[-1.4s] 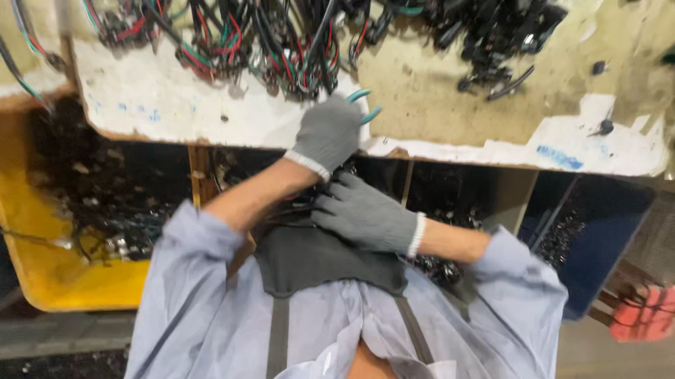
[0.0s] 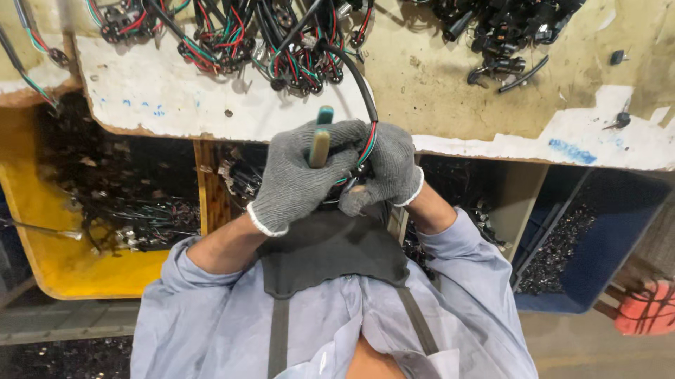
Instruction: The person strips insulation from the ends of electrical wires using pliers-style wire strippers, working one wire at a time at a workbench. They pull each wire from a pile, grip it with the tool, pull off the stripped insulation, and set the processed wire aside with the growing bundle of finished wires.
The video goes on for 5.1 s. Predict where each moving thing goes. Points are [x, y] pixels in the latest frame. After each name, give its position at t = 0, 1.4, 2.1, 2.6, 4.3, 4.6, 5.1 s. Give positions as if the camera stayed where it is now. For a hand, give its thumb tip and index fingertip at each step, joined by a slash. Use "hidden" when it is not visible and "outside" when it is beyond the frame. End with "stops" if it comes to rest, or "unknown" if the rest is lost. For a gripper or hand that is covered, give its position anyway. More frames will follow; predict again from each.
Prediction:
teal-handled pliers: [321, 139] [308, 123] [270, 111] [328, 138] [290, 109] [287, 106] [248, 120]
black cable with red and green wires: hidden [341, 55] [327, 72] [357, 96] hidden hidden hidden
black plastic socket: hidden hidden [373, 148] [365, 167] hidden hidden hidden
black plastic socket: hidden hidden hidden hidden hidden outside [367, 118]
left hand: [349, 154]/[353, 125] [303, 133]/[310, 120] [310, 143]/[315, 120] [359, 155]/[366, 129] [295, 117]/[292, 106] [299, 115]/[295, 104] [294, 142]/[294, 117]

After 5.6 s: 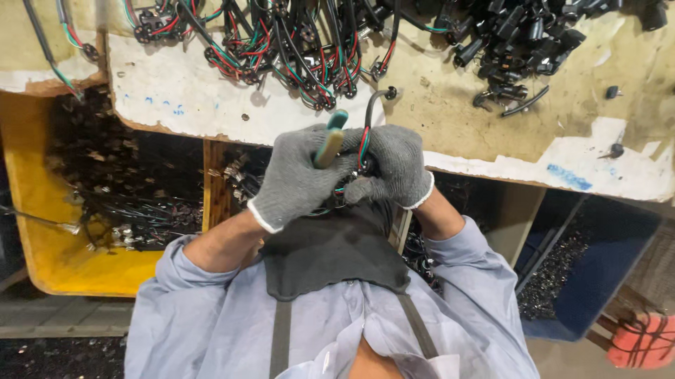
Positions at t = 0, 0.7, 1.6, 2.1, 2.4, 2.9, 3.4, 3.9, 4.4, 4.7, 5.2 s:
teal-handled pliers: [330, 140] [364, 245] [324, 108] [310, 120] [333, 129] [295, 122] [322, 140] [305, 248] [263, 102] [356, 105] [318, 122]
black cable with red and green wires: [369, 116] [267, 148] hidden hidden hidden hidden hidden hidden hidden hidden hidden
black cable with red and green wires: hidden hidden hidden [343, 71] [351, 65] [355, 57] [362, 69] [317, 146] [281, 204] hidden hidden
black plastic socket: hidden hidden hidden hidden [478, 81] [360, 163] [357, 166] hidden hidden hidden hidden
left hand: [357, 161]/[362, 136] [371, 259]/[387, 244] [343, 114]/[334, 109] [328, 136]/[329, 128] [324, 141]/[331, 125] [329, 148]/[335, 128] [346, 161]/[351, 135] [349, 273]/[345, 259] [300, 107]/[286, 102] [367, 126]/[347, 111] [321, 130]/[320, 117]
right hand: [342, 197]/[345, 145] [324, 233]/[332, 204] [458, 44]/[463, 22] unknown

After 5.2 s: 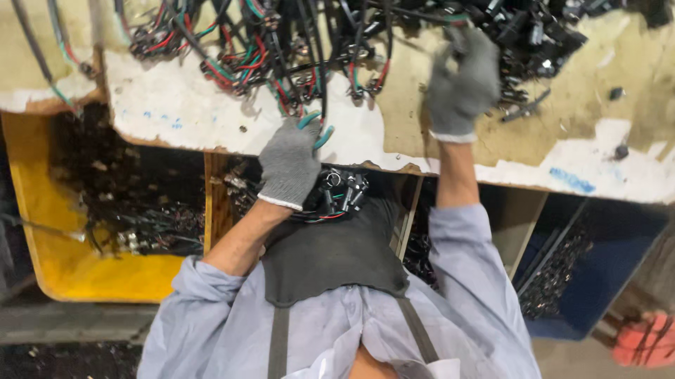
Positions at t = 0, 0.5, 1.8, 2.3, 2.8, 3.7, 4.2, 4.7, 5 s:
teal-handled pliers: [315, 130] [272, 142] [308, 108] [287, 115] [320, 108] [290, 121] [276, 126] [289, 134] [288, 134]
black cable with red and green wires: [321, 68] [324, 90] [287, 212] hidden hidden hidden hidden hidden hidden
bunch of black plastic sockets: [527, 44] [527, 44] [527, 44] [527, 44] [527, 44] [527, 44] [501, 54] [471, 66] [451, 74]
left hand: [319, 137]/[318, 124] [317, 161]/[321, 136] [313, 119]/[308, 113] [307, 145]/[285, 127] [328, 128]/[325, 111] [309, 141]/[297, 129] [291, 142]/[294, 132] [284, 142]/[297, 129] [290, 146]/[297, 132]
right hand: [451, 25]/[469, 10] [341, 178]/[370, 155] [327, 230]/[330, 207] [304, 35]/outside [324, 39]/[333, 4] [332, 46]/[345, 32] unknown

